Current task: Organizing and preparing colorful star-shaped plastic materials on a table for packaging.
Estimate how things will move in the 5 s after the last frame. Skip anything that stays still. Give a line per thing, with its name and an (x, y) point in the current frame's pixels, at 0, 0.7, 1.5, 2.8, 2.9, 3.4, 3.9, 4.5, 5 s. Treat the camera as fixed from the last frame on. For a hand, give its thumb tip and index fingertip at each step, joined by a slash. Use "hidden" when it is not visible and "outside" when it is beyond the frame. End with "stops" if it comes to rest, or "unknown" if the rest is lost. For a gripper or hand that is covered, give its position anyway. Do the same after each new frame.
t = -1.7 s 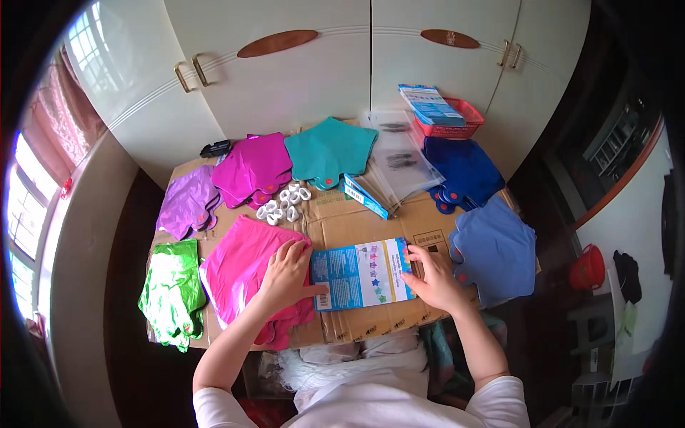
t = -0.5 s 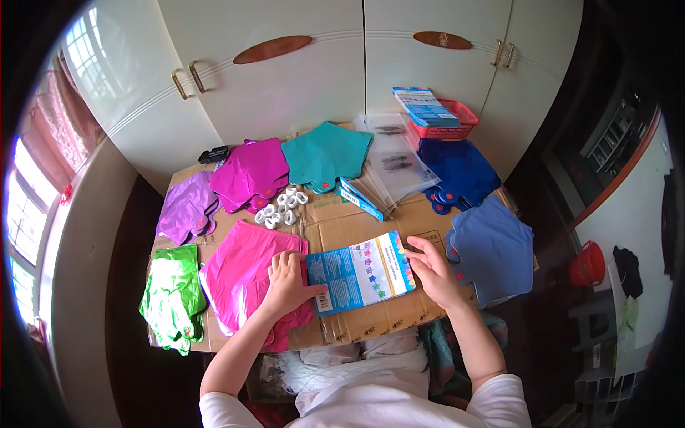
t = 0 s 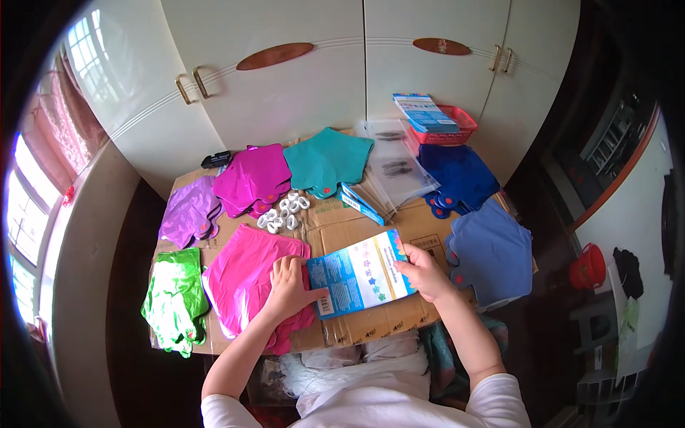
blue printed packaging card: (361, 274) (301, 320) (255, 399) (350, 291) (350, 291) (347, 290) (359, 302) (354, 333) (362, 376)
left hand: (322, 291)/(303, 259) (275, 340)/(274, 333) (255, 409)/(253, 405) (321, 295)/(326, 287) (321, 298)/(323, 291) (322, 292)/(280, 262) (337, 309)/(324, 283) (354, 341)/(346, 328) (342, 372)/(314, 380)
right hand: (393, 266)/(384, 251) (360, 305)/(356, 290) (273, 387)/(269, 384) (378, 287)/(371, 276) (379, 289)/(371, 276) (377, 298)/(370, 288) (377, 299)/(373, 287) (366, 331)/(355, 310) (385, 376)/(381, 372)

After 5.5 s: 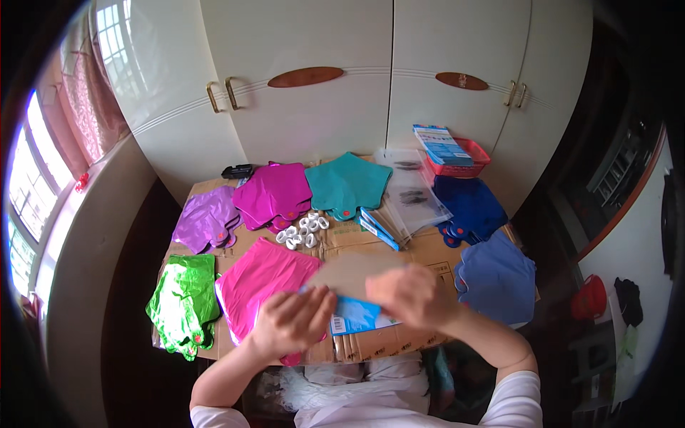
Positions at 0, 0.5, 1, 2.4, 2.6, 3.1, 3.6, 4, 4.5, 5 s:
blue printed packaging card: (355, 276) (368, 254) (383, 244) (373, 238) (373, 238) (373, 238) (373, 238) hidden hidden hidden
blue printed packaging card: (362, 316) (362, 316) (362, 316) (377, 294) (371, 294) (304, 349) (236, 421) (250, 412) (245, 414) (270, 372)
left hand: (321, 309)/(329, 296) (346, 273)/(353, 263) (368, 244)/(374, 236) (338, 301)/(335, 288) (343, 303)/(345, 294) (275, 362)/(272, 354) outside/(222, 427) (239, 419)/(237, 415) (230, 425)/(228, 419) (243, 381)/(235, 364)
right hand: (383, 303)/(377, 291) (387, 230)/(388, 228) (386, 233)/(387, 229) (415, 293)/(410, 277) (407, 297)/(400, 285) (357, 339)/(356, 328) (253, 401)/(252, 394) (268, 396)/(266, 389) (274, 390)/(270, 383) (325, 355)/(306, 347)

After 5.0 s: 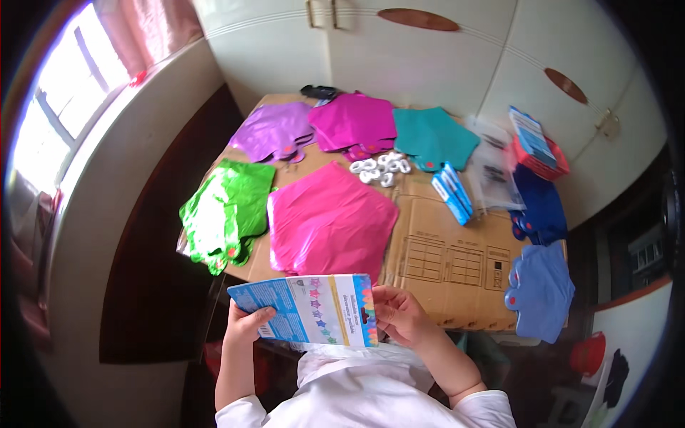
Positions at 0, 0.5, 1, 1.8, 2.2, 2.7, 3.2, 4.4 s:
blue printed packaging card: (306, 309) (235, 322) (306, 301) (428, 286) (426, 287) (435, 299) (440, 293) (437, 279)
left hand: (270, 311)/(267, 290) (210, 337)/(203, 321) (272, 314)/(268, 304) (410, 276)/(411, 259) (423, 281)/(381, 228) (427, 302)/(416, 274) (424, 288)/(426, 262) (396, 282)/(400, 272)
right hand: (378, 307)/(359, 293) (274, 336)/(268, 330) (382, 319)/(384, 291) (458, 295)/(454, 282) (451, 304)/(446, 294) (454, 298)/(452, 286) (458, 295)/(454, 282) (490, 275)/(510, 237)

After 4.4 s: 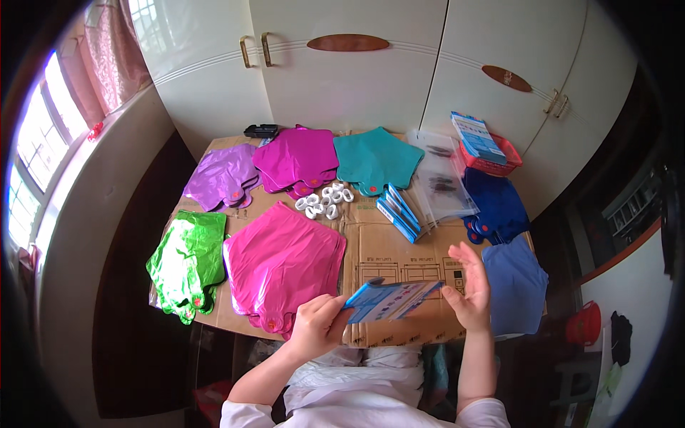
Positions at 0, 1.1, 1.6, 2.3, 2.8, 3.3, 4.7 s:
blue printed packaging card: (392, 300) (374, 348) (371, 368) (369, 365) (380, 276) (380, 272) (399, 220)
left hand: (348, 310)/(349, 301) (354, 341)/(331, 339) (366, 380)/(345, 370) (336, 374)/(332, 362) (341, 303)/(361, 283) (341, 303)/(351, 297) (386, 216)/(391, 212)
right hand: (439, 288)/(455, 247) (398, 336)/(398, 325) (385, 373)/(394, 370) (397, 375)/(400, 362) (386, 324)/(382, 322) (397, 299)/(402, 281) (412, 228)/(412, 228)

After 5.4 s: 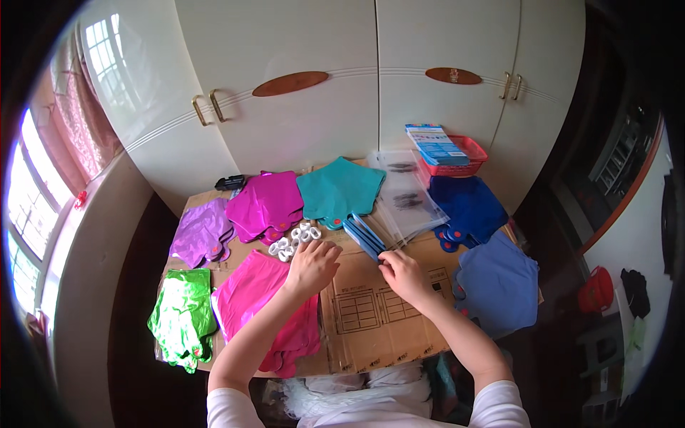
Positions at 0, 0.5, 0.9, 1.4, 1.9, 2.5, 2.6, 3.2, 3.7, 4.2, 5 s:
pink star foil balloon: (259, 291) (259, 291) (259, 291) (259, 291) (259, 291) (259, 291) (259, 291) (259, 291) (259, 291) (259, 291) (259, 306)
left hand: (336, 266)/(339, 250) (356, 269)/(363, 243) (366, 264)/(370, 242) (370, 267)/(374, 244) (368, 271)/(370, 241) (368, 271)/(370, 240) (368, 271)/(371, 240) (353, 252)/(359, 251) (343, 263)/(351, 243) (234, 342)/(229, 335) (235, 347)/(229, 336)
right hand: (382, 266)/(383, 257) (368, 246)/(376, 232) (379, 242)/(383, 229) (384, 244)/(392, 240) (381, 247)/(386, 234) (381, 246)/(387, 230) (381, 245)/(386, 230) (379, 244)/(383, 235) (377, 241)/(384, 225) (261, 354)/(252, 328) (257, 339)/(265, 337)

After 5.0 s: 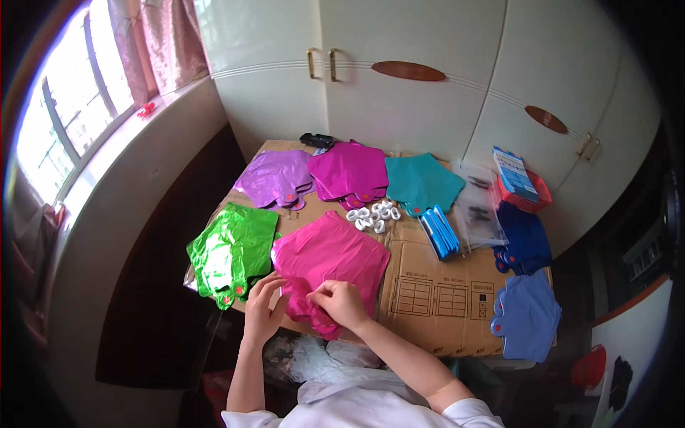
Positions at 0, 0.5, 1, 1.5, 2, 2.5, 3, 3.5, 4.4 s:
pink star foil balloon: (331, 263) (361, 242) (433, 298) (436, 301) stops
left hand: (287, 296)/(285, 283) (315, 314)/(300, 282) (325, 283)/(321, 262) (432, 268)/(434, 239) (451, 259)/(451, 240) (454, 259)/(450, 248) (459, 258)/(455, 250) (461, 254)/(463, 240) (437, 238)/(444, 229)
right hand: (310, 294)/(318, 295) (389, 257)/(389, 258) (395, 363)/(398, 359) (407, 346)/(409, 343) (415, 348)/(426, 330) (483, 264)/(494, 248) (487, 252)/(501, 236) (488, 247)/(493, 233) (466, 240)/(469, 234)

